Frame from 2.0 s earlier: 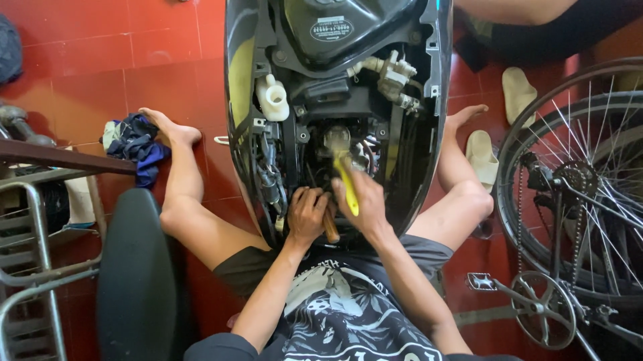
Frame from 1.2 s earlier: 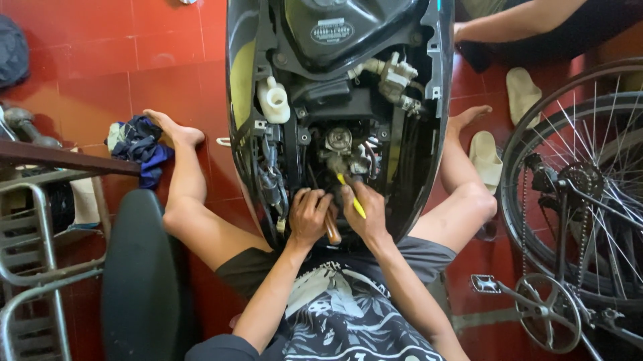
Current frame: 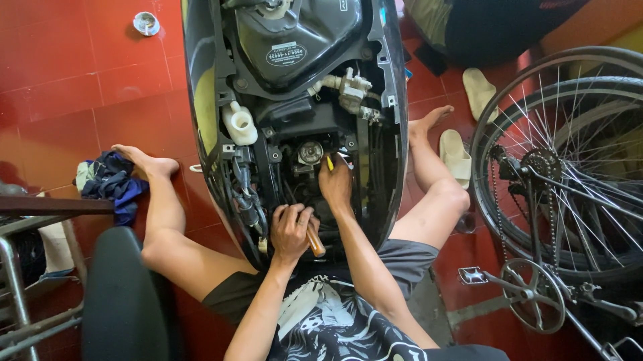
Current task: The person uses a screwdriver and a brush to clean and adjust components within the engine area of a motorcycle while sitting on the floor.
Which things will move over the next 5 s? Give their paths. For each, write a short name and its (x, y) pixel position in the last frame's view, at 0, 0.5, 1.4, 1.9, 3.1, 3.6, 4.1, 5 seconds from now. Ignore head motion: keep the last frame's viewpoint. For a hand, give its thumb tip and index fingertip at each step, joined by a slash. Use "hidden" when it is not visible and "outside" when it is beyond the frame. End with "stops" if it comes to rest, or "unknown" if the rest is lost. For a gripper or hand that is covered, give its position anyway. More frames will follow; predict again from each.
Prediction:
yellow-handled brush: (330, 162) (330, 163) (331, 169) (331, 167) (320, 204) (319, 204) (315, 187) (335, 177)
right hand: (326, 158)/(325, 158) (327, 157)/(327, 159) (329, 157)/(328, 157) (327, 158)/(325, 158) (318, 199)/(316, 205) (313, 202)/(316, 210) (313, 191)/(312, 185) (337, 172)/(332, 179)

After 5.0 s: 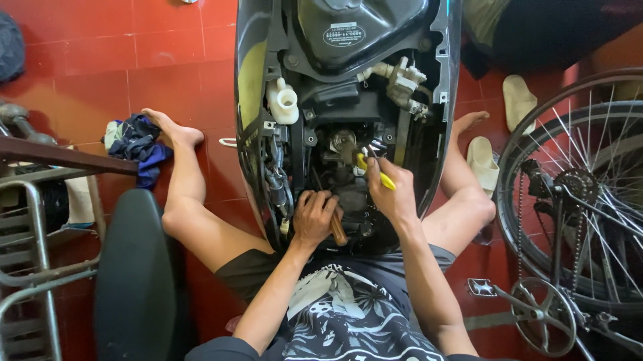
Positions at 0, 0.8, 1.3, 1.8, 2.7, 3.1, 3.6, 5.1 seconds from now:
yellow-handled brush: (368, 168) (351, 171) (341, 170) (353, 150) (351, 148) (351, 151) (342, 145) (345, 161)
right hand: (372, 163)/(365, 170) (343, 172)/(346, 169) (336, 177)/(338, 167) (346, 149)/(350, 135) (342, 144)/(348, 147) (343, 153)/(345, 143) (337, 141)/(337, 134) (339, 160)/(340, 149)

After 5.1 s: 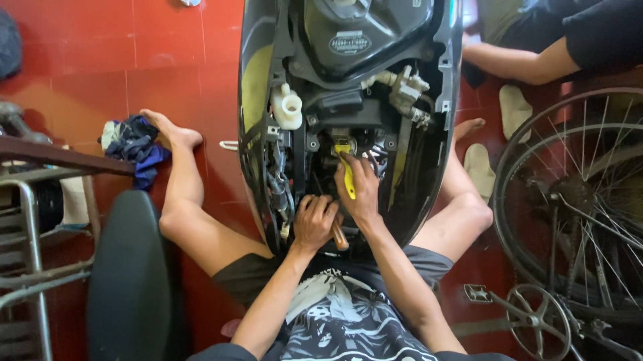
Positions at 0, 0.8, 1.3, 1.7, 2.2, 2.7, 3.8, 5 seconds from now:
yellow-handled brush: (346, 165) (355, 160) (345, 160) (342, 156) (357, 155) (355, 153) (383, 202) (374, 206)
orange-handled screwdriver: (337, 230) (337, 229) (337, 229) (336, 229) (336, 229) (336, 228) (330, 230) (359, 186)
left hand: (338, 208)/(337, 206) (337, 208)/(337, 204) (337, 208)/(337, 203) (337, 207)/(337, 205) (336, 208)/(338, 204) (335, 207)/(337, 202) (336, 214)/(341, 213) (347, 143)/(337, 132)
right hand: (340, 164)/(341, 154) (349, 161)/(352, 150) (339, 163)/(342, 151) (334, 156)/(338, 141) (350, 158)/(357, 140) (351, 151)/(352, 141) (374, 184)/(364, 188) (356, 206)/(354, 185)

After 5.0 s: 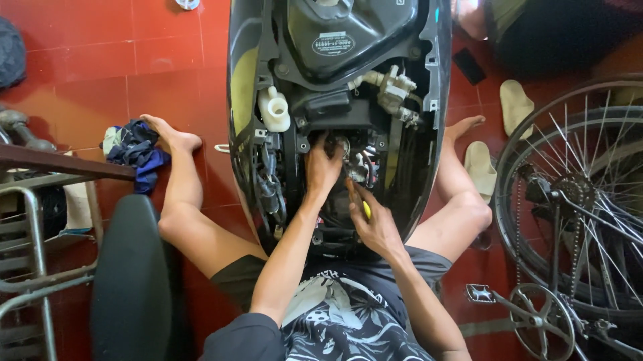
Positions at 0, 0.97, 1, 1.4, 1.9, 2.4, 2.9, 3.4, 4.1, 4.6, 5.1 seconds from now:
yellow-handled brush: (366, 208) (373, 201) (373, 201) (375, 202) (374, 199) (372, 201) (366, 208) (364, 207) (378, 204) (349, 151) (357, 151)
orange-handled screwdriver: (351, 188) (353, 183) (353, 183) (356, 182) (355, 181) (353, 183) (348, 186) (351, 188) (331, 216) (335, 225) (335, 227)
left hand: (340, 144)/(331, 133) (338, 141)/(331, 133) (338, 141)/(331, 134) (338, 140)/(329, 131) (337, 141)/(330, 133) (337, 142)/(330, 134) (331, 141)/(322, 131) (335, 143)/(328, 136) (329, 159)/(326, 147) (328, 170)/(326, 159) (330, 172)/(327, 162)
right hand: (347, 208)/(346, 186) (355, 198)/(355, 178) (354, 198)/(355, 179) (359, 198)/(356, 177) (357, 199)/(355, 179) (356, 199)/(354, 180) (348, 204)/(349, 182) (348, 207)/(351, 186) (373, 187)/(368, 189) (351, 150)/(343, 147) (361, 145)/(347, 149)

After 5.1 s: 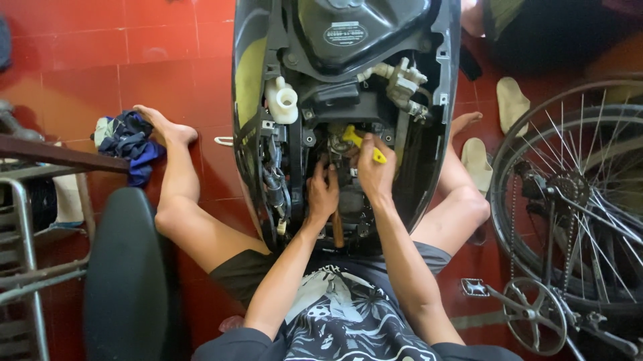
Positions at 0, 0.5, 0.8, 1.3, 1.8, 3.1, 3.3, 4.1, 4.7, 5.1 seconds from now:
yellow-handled brush: (363, 144) (354, 146) (347, 157) (360, 200) (349, 201) (372, 184) (357, 188) (355, 142) hidden hidden
orange-handled screwdriver: (338, 222) (337, 223) (337, 222) (337, 221) (343, 185) (366, 161) (351, 171) hidden hidden hidden
left hand: (333, 166)/(330, 156) (332, 166)/(330, 156) (334, 166)/(332, 156) (337, 166)/(335, 156) (346, 125)/(349, 123) (360, 121)/(361, 118) (343, 145)/(349, 144) (332, 172)/(337, 173) (333, 174)/(339, 178) (331, 173)/(336, 173)
right hand: (367, 139)/(352, 143) (364, 144)/(349, 140) (355, 154)/(343, 159) (361, 206)/(354, 205) (334, 196)/(348, 164) (362, 175)/(374, 150) (347, 186)/(352, 158) (369, 156)/(364, 147) (354, 118)/(351, 120) (367, 127)/(363, 127)

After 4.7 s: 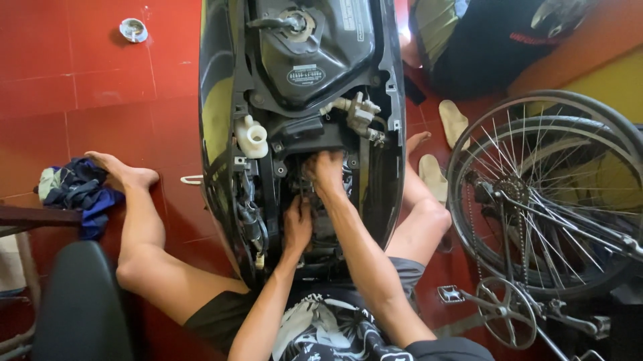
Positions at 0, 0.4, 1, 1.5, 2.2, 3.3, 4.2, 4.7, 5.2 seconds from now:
right hand: (320, 148)/(318, 150) (333, 155)/(329, 156) (319, 157)/(313, 155) (310, 152)/(308, 155) (303, 147)/(306, 146) (319, 158)/(316, 164) (307, 170)/(308, 157) (315, 147)/(320, 148) (320, 151)/(313, 156)

